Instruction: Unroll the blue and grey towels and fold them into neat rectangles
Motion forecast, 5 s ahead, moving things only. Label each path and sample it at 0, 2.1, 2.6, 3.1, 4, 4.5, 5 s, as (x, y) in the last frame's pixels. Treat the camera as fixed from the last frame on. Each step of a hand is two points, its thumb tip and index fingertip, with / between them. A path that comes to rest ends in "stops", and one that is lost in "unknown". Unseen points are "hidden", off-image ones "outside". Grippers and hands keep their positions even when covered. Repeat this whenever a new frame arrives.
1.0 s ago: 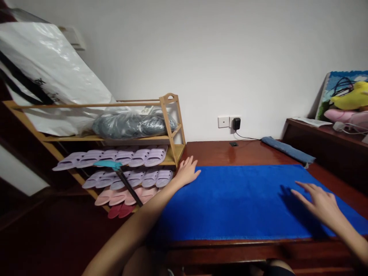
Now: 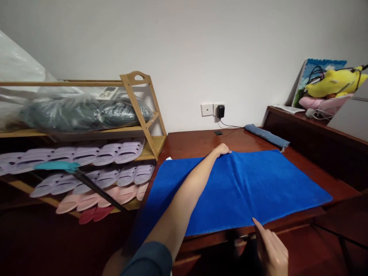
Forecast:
bright blue towel: (239, 186) (133, 141) hidden hidden (186, 202) (163, 213) (163, 213)
left hand: (233, 150)/(231, 149) (113, 78)/(110, 80) outside/(1, 79) (110, 157)/(114, 155) unknown
right hand: (260, 237)/(259, 221) (273, 77)/(274, 81) unknown

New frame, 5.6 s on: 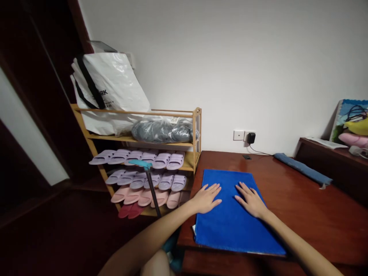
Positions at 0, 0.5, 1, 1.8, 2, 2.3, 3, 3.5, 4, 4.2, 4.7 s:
bright blue towel: (233, 207) (233, 207) (233, 207) (233, 207) (233, 207) (233, 207) (233, 207) (233, 207) (232, 194) (228, 185) (227, 176)
left hand: (222, 202)/(223, 188) (219, 234)/(223, 210) (198, 226)/(203, 206) unknown
right hand: (236, 198)/(236, 186) (241, 225)/(238, 204) (256, 228)/(251, 205) (249, 233)/(247, 209) (251, 241)/(249, 214) (237, 200)/(235, 185) (238, 179)/(243, 173) (240, 217)/(247, 199) (238, 215)/(241, 197) (234, 202)/(238, 188) (230, 192)/(233, 182)

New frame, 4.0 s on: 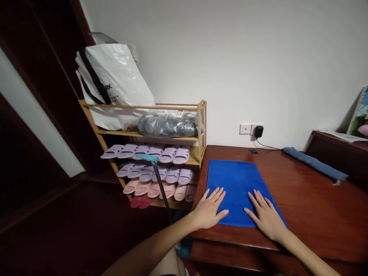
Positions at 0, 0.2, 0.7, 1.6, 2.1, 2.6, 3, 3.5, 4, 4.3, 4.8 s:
bright blue towel: (240, 189) (236, 180) (234, 171) (230, 163) (229, 160) stops
grey-blue towel with lettering: (314, 164) (314, 164) (314, 164) (314, 164) (314, 164) (314, 164) (314, 164) (314, 164) (310, 170) (296, 189) (285, 200)
left hand: (229, 211)/(228, 192) (227, 199)/(226, 184) (226, 187)/(224, 175) unknown
right hand: (246, 210)/(249, 192) (242, 196)/(245, 183) (237, 187)/(240, 176) unknown

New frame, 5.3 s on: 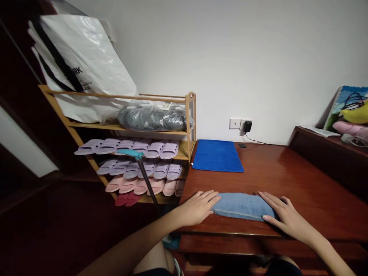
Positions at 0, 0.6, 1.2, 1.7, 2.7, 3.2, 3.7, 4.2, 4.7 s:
grey-blue towel with lettering: (243, 206) (238, 217) (234, 193) (235, 199) (242, 201) (241, 201) (237, 203) (227, 201) (220, 204)
left hand: (212, 211)/(222, 199) (204, 193)/(212, 193) (220, 158)/(231, 153) (218, 193)/(222, 181) (231, 205)/(239, 189) (221, 211)/(227, 206) (228, 211)/(233, 203) (195, 218)/(206, 207) (190, 200)/(183, 196)
right hand: (267, 215)/(260, 193) (280, 251)/(259, 216) (231, 232)/(235, 207) (223, 190)/(227, 192) (252, 194)/(251, 184) (242, 201)/(242, 186) unknown

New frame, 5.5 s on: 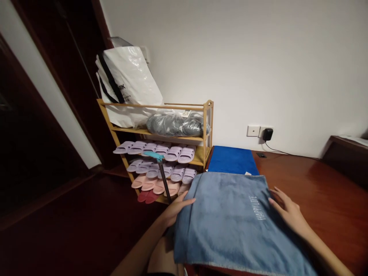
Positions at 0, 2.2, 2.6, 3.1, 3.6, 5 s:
grey-blue towel with lettering: (233, 219) (306, 238) (287, 236) (285, 235) (277, 237) (263, 232)
left hand: (196, 199)/(197, 192) (275, 274)/(274, 234) (305, 257)/(303, 229) (297, 243)/(292, 228) (269, 228)/(265, 220) (193, 199)/(197, 197)
right hand: (269, 200)/(268, 192) (358, 228)/(358, 226) (302, 237)/(286, 223) (301, 262)/(290, 231) unknown

